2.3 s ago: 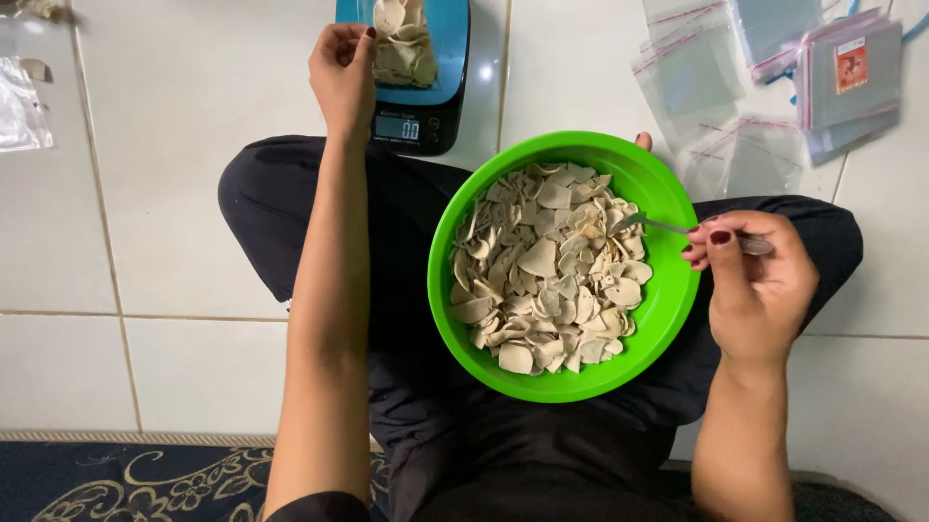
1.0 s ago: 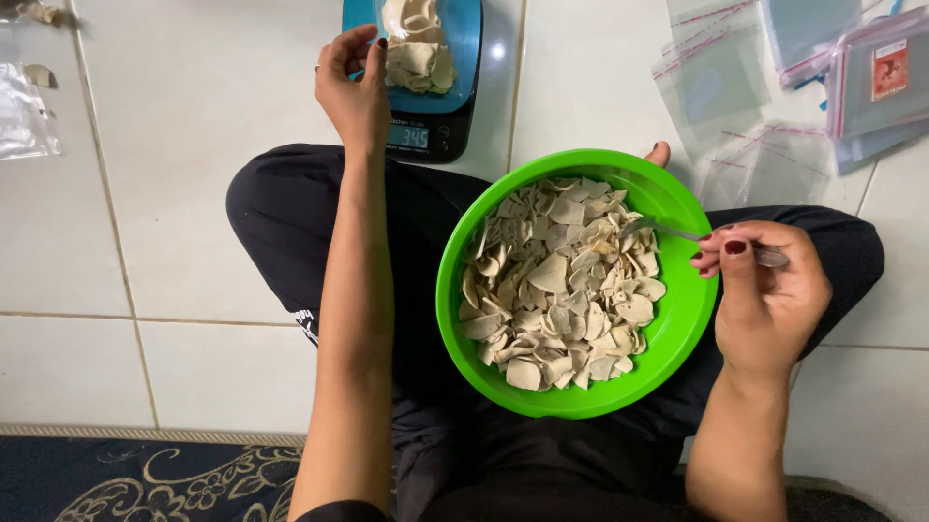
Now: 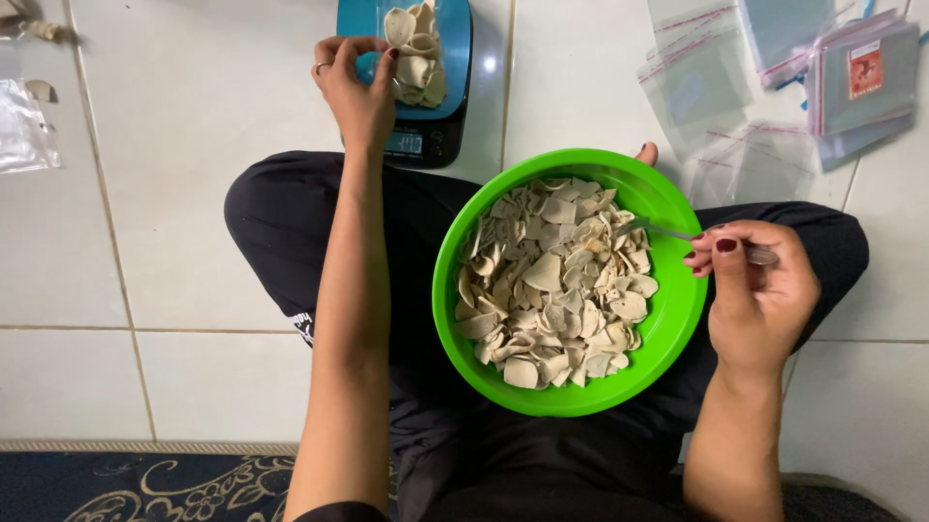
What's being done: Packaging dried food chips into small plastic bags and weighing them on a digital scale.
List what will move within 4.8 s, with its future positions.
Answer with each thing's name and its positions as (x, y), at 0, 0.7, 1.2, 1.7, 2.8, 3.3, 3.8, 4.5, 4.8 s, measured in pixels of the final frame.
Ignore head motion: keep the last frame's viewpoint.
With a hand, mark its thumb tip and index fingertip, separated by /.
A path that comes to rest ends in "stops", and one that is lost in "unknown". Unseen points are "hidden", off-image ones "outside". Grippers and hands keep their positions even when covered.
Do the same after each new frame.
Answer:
small clear bag of chips: (412, 55) (431, 73) (521, 233) (553, 287) (544, 299) (551, 314) (558, 324) (550, 313) (547, 307)
metal spoon: (690, 238) (714, 274) (794, 374) (746, 350) (733, 378) (745, 395) (772, 410) (824, 413) (793, 416)
left hand: (388, 50)/(386, 51) (388, 80)/(383, 82) (492, 250)/(462, 145) (552, 304)/(550, 235) (538, 307)/(539, 245) (540, 340)/(538, 254) (545, 352)/(546, 270) (545, 346)/(535, 269) (539, 341)/(533, 264)
right hand: (728, 236)/(727, 235) (768, 277)/(757, 275) (923, 437)/(862, 393) (878, 369)/(832, 363) (856, 418)/(795, 394) (867, 450)/(802, 415) (879, 476)/(827, 419) outside/(899, 445) (903, 476)/(846, 425)

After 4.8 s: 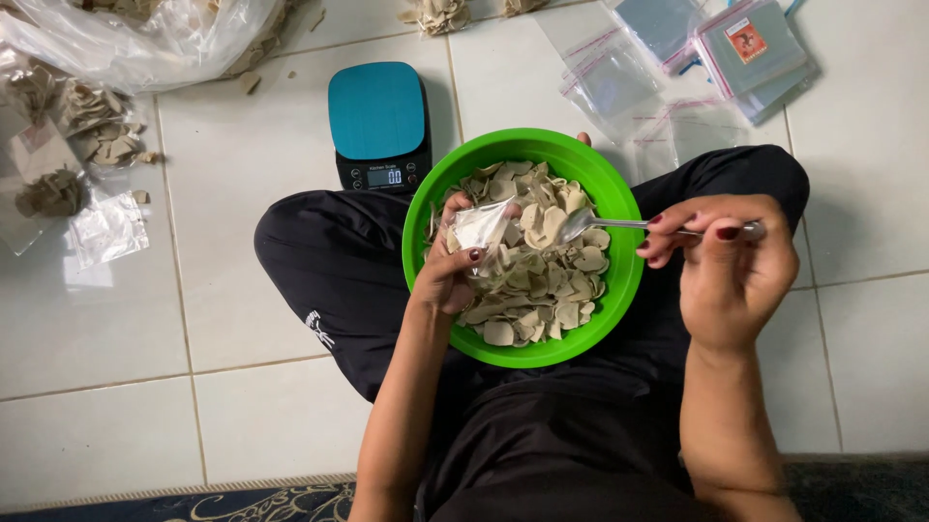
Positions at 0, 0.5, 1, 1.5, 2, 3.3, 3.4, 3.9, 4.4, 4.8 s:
metal spoon: (650, 223) (631, 227) (692, 217) (692, 214) (618, 240) (681, 217) (652, 229) (609, 241) (607, 232) (669, 210)
left hand: (479, 258)/(467, 205) (480, 260)/(467, 211) (477, 258)/(463, 209) (469, 256)/(462, 205) (463, 255)/(458, 199) (469, 251)/(467, 204) (478, 252)/(471, 205) (485, 248)/(474, 199) (478, 247)/(474, 198) (443, 217)/(445, 195)
right hand: (725, 225)/(703, 224) (706, 227)/(684, 227) (796, 213)/(763, 219) (788, 204)/(761, 211) (630, 199)/(629, 204) (842, 243)/(780, 244) (791, 244)/(743, 249) (696, 234)/(659, 252) (714, 213)/(674, 232) (821, 231)/(762, 232)

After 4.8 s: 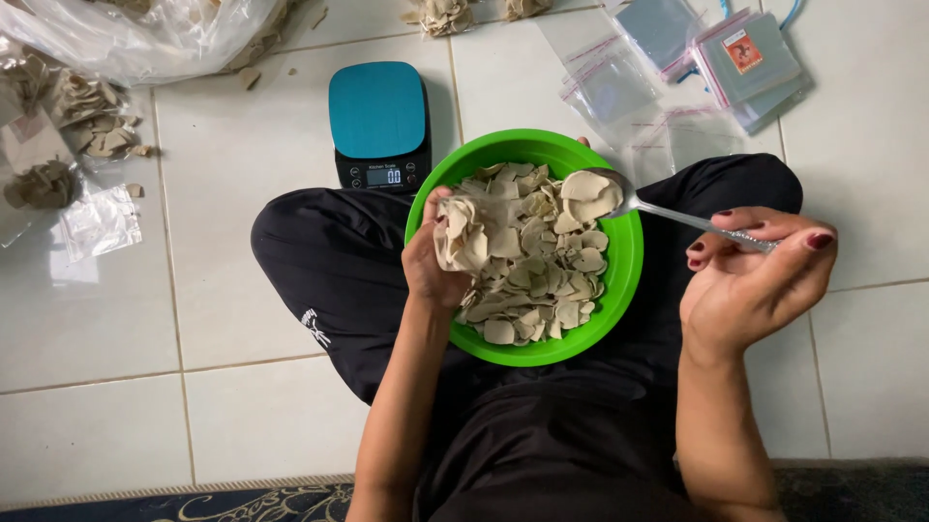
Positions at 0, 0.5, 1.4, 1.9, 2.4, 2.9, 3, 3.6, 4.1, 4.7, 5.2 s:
small clear bag of chips: (467, 232) (377, 138) (375, 105) (374, 110) (374, 110) (374, 110) (374, 110) (378, 118) (401, 119) (453, 225) (457, 227)
metal spoon: (671, 215) (636, 226) (640, 218) (627, 241) (606, 240) (606, 242) (605, 241) (605, 241) (600, 236) (579, 235) (585, 240)
left hand: (444, 218)/(447, 196) (356, 161)/(347, 151) (351, 119)/(356, 115) (309, 111)/(306, 104) (338, 185)/(332, 186) (332, 143)/(325, 135) (343, 112)/(338, 91) (347, 108)/(354, 99) (352, 120)/(344, 113) (413, 238)/(405, 207) (484, 259)/(382, 184)
right hand: (820, 238)/(762, 238) (701, 216)/(676, 225) (699, 202)/(679, 213) (697, 218)/(672, 230) (673, 224)/(652, 233) (670, 227)/(651, 237) (669, 226)/(649, 237) (664, 227)/(650, 236) (663, 222)/(644, 232) (642, 219)/(620, 229) (654, 214)/(631, 228)

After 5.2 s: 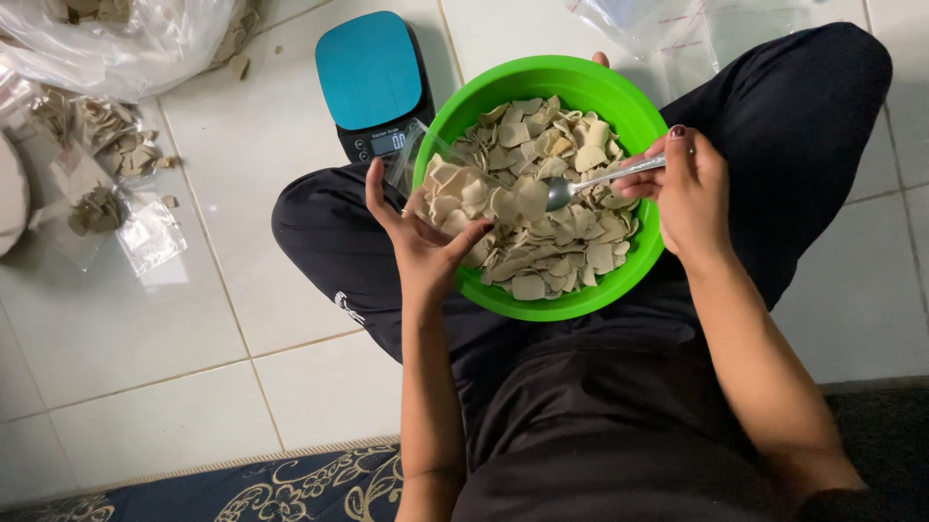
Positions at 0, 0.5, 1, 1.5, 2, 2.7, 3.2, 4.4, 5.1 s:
small clear bag of chips: (454, 191) (497, 193) (516, 209) (378, 134) (360, 91) (358, 81) (358, 81) (358, 81) (353, 88)
metal spoon: (607, 177) (648, 142) (616, 152) (679, 133) (676, 127) (661, 123) (628, 180) stops
left hand: (489, 221)/(367, 160) (524, 234)/(447, 180) (543, 242)/(470, 186) (418, 157)/(315, 126) (355, 81)/(343, 78) (329, 72)/(309, 57) (301, 151)/(290, 136) (319, 98)/(308, 66) (320, 81)/(326, 83)
right hand: (685, 132)/(659, 154) (806, 93)/(752, 120) (760, 139)/(713, 147) (819, 110)/(773, 123) (805, 94)/(767, 112) (773, 89)/(741, 106) (711, 139)/(689, 158) (694, 143)/(678, 157) (693, 145)/(675, 159)

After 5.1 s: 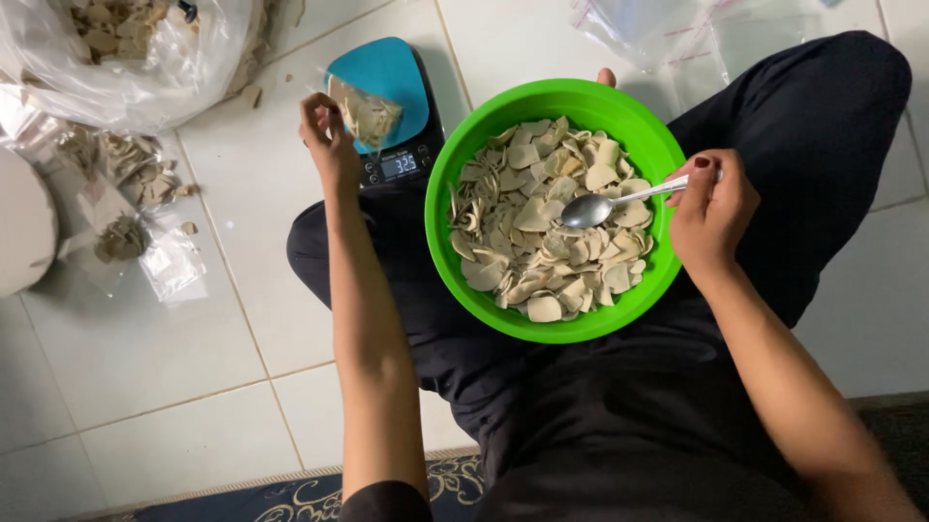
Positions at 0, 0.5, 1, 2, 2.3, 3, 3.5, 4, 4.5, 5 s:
small clear bag of chips: (363, 112) (411, 128) (536, 190) (546, 219) (551, 221) (517, 194) (357, 108) (371, 89) stops
metal spoon: (634, 197) (634, 195) (665, 185) (619, 200) (611, 203) (696, 170) (655, 184) (640, 167) (648, 181) (622, 195)
left hand: (331, 106)/(336, 109) (326, 153)/(343, 140) (570, 240)/(500, 134) (570, 253)/(545, 187) (570, 261)/(549, 176) (544, 234)/(510, 175) (374, 124)/(346, 101) (376, 103)/(354, 109) (359, 119)/(320, 97) (370, 176)/(349, 158)
right hand: (707, 159)/(689, 173) (710, 158)/(692, 170) (776, 163)/(732, 171) (710, 177)/(669, 194) (702, 147)/(668, 177) (860, 132)/(801, 153) (726, 160)/(704, 173) (704, 139)/(687, 154) (713, 149)/(695, 165) (694, 163)/(677, 177)

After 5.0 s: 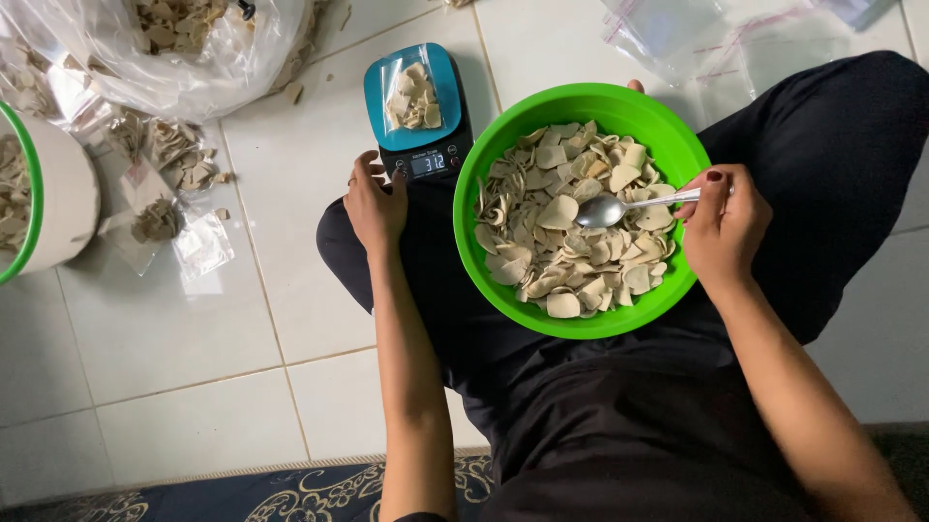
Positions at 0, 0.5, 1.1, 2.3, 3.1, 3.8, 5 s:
small clear bag of chips: (409, 93) (409, 93) (411, 95) (524, 177) (564, 216) (543, 214) (546, 200)
metal spoon: (643, 203) (641, 201) (642, 203) (657, 209) (674, 175) (651, 187) (715, 149)
left hand: (398, 175)/(379, 157) (386, 133)/(373, 116) (387, 94)/(387, 80) (545, 211)/(453, 152) (569, 257)/(530, 156) (540, 243)/(510, 161) (520, 232)/(506, 157)
right hand: (717, 174)/(699, 188) (712, 174)/(696, 191) (715, 175)/(696, 194) (728, 175)/(699, 195) (785, 154)/(732, 169) (764, 148)/(720, 167) (894, 85)/(812, 117)

